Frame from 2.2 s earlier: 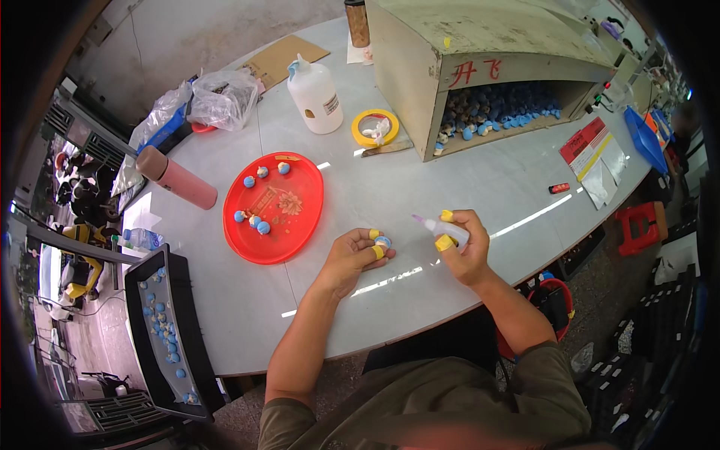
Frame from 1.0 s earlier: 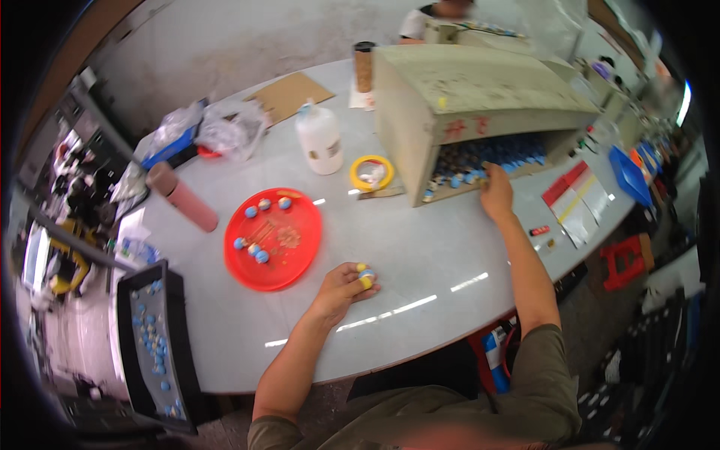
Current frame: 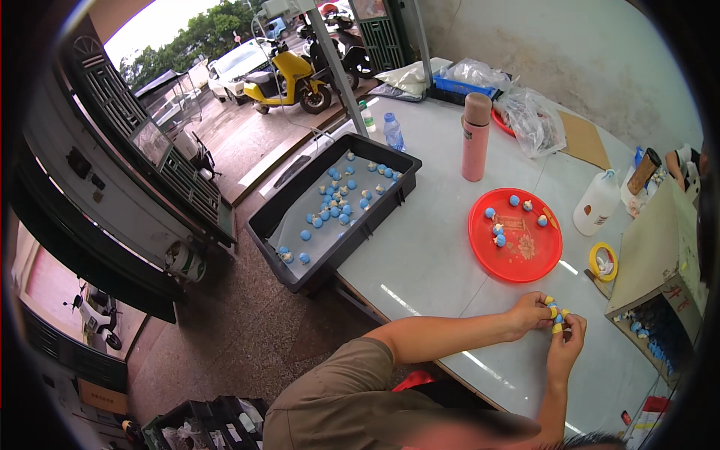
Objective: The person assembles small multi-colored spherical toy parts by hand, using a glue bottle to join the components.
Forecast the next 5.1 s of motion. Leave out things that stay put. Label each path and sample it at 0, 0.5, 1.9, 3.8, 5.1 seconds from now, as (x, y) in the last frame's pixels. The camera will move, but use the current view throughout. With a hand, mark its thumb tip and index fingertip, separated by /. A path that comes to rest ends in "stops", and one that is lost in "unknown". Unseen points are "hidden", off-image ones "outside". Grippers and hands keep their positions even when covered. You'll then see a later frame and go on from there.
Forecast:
blue and white round toy head: (552, 306) (557, 316) (557, 325) (546, 325) (556, 313)
left hand: (556, 307)/(553, 302) (555, 312)/(556, 311) (552, 323)/(554, 324) (542, 318)/(541, 321) (552, 307)/(548, 306)
right hand: (560, 324)/(565, 315) (561, 327)/(569, 318) (559, 336)/(565, 325) (552, 324)/(549, 328) (554, 320)/(554, 317)

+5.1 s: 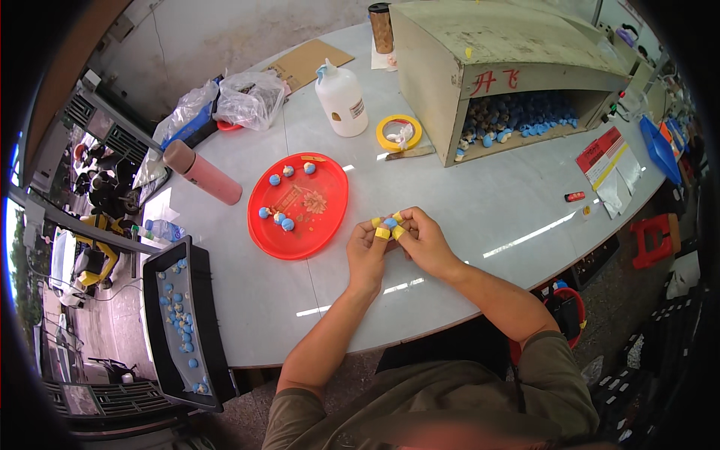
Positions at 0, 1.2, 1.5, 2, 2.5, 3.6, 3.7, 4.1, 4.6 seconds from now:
blue and white round toy head: (388, 225) (397, 236) (395, 232) (392, 231) (304, 208) (289, 179) stops
blue toy cap piece: (390, 223) (399, 234) (395, 232) (394, 230) (303, 208) (288, 180) stops
blue and white round toy head: hidden hidden hidden hidden hidden (425, 213) (412, 223) (377, 227) (401, 244)
left hand: (383, 222)/(383, 221) (394, 236)/(396, 229) (387, 226)/(392, 227) (390, 230)/(393, 227) (306, 208)/(329, 194) (406, 233)/(396, 214) (412, 236)/(399, 214) (381, 228)/(381, 216) (401, 243)/(405, 234)
right hand: (399, 226)/(397, 222) (409, 234)/(403, 228) (404, 230)/(399, 226) (404, 230)/(397, 225) (427, 199)/(422, 185) (436, 209)/(427, 206) (424, 219)/(412, 217) (442, 228)/(440, 216) (580, 206)/(593, 204)

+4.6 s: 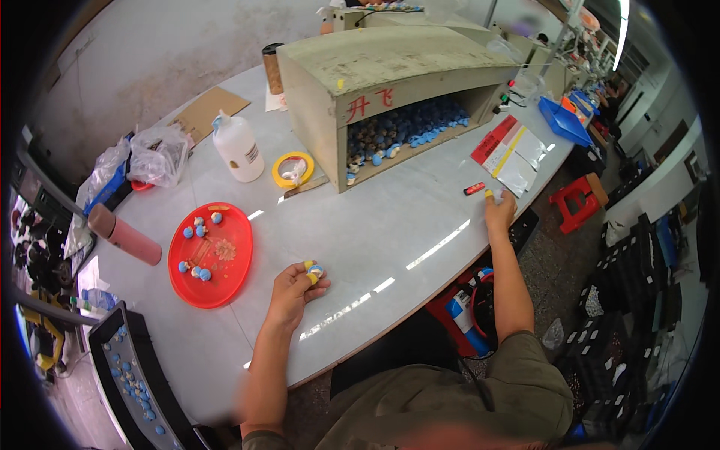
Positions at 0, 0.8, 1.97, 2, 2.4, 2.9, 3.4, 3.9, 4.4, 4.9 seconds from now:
small translucent glue bottle: (496, 195) (358, 269) (353, 283) (352, 283) (353, 280) (354, 281) (388, 240) (499, 193) (489, 197) (489, 197)
blue and white round toy head: (316, 272) (330, 276) (330, 276) (330, 276) (332, 277) (332, 277) (327, 275) (323, 268) (315, 270) (303, 258)
left hand: (315, 271)/(318, 263) (328, 276)/(331, 268) (326, 275)/(330, 269) (326, 275)/(330, 270) (328, 276)/(331, 271) (329, 276)/(332, 272) (323, 274)/(327, 271) (322, 268)/(323, 264) (316, 272)/(316, 266) (306, 261)/(303, 255)
right hand: (488, 196)/(502, 191) (351, 271)/(351, 260) (345, 284)/(349, 274) (345, 285)/(349, 274) (345, 282)/(349, 272) (346, 283)/(349, 272) (386, 245)/(389, 231) (492, 194)/(501, 190) (436, 163)/(436, 153) (377, 185)/(377, 183)

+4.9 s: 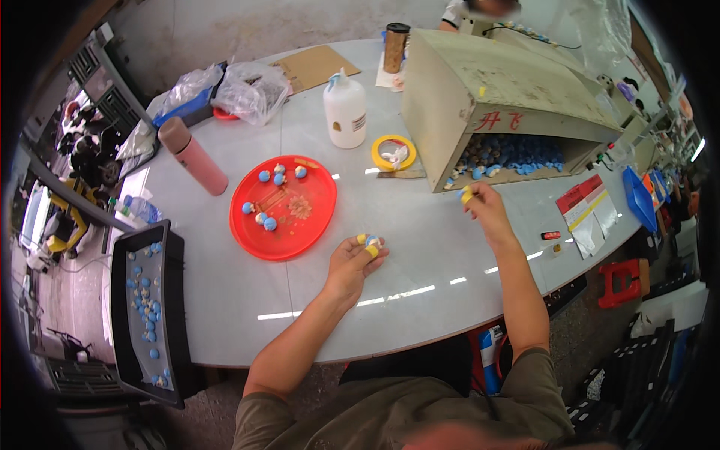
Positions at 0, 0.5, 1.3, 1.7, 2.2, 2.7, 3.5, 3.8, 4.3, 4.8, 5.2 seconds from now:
blue and white round toy head: (372, 243) (374, 244) (382, 243) (386, 248) (389, 248) (386, 247) (388, 248) (390, 250) (387, 248) (383, 258) (386, 260)
blue toy cap piece: (467, 190) (382, 243) (388, 241) (390, 246) (394, 246) (391, 244) (392, 247) (393, 249) (389, 247) (384, 258) (381, 253)
left hand: (376, 247)/(373, 240) (376, 245)/(373, 238) (374, 240)/(378, 237) (380, 245)/(383, 241) (383, 247)/(386, 242) (383, 244)/(386, 241) (386, 248)/(388, 244) (386, 247)/(389, 245) (382, 243)/(389, 245) (379, 250)/(383, 253) (381, 252)/(386, 254)
right hand: (466, 198)/(465, 195) (387, 243)/(385, 237) (390, 249)/(392, 235) (396, 253)/(395, 238) (403, 253)/(397, 240) (395, 249)/(392, 236) (399, 250)/(394, 239) (401, 251)/(394, 240) (392, 246)/(394, 246) (387, 244)/(393, 257) (390, 245)/(396, 257)

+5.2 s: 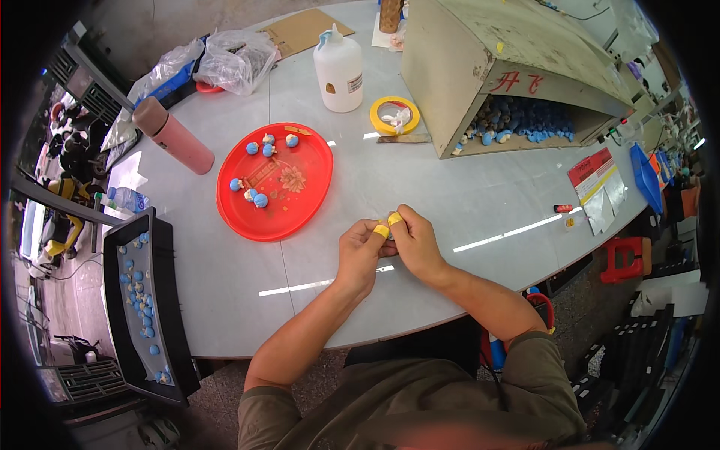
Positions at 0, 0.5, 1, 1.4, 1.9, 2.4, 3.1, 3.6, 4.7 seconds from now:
blue and white round toy head: (389, 233) (390, 233) (373, 212) (384, 213) (384, 222) stops
blue toy cap piece: (385, 225) (380, 218) (376, 211) (385, 213) (385, 221) stops
left hand: (385, 225)/(390, 226) (384, 225)/(389, 227) (374, 210)/(377, 211) (374, 212)/(375, 206) (380, 227)/(381, 219) (379, 226)/(380, 221) (381, 226)/(382, 219) (381, 228)/(380, 219) (380, 222)/(380, 215)
right hand: (394, 217)/(401, 230) (395, 216)/(399, 229) (397, 206)/(394, 214) (395, 210)/(390, 207) (397, 225)/(390, 219) stops

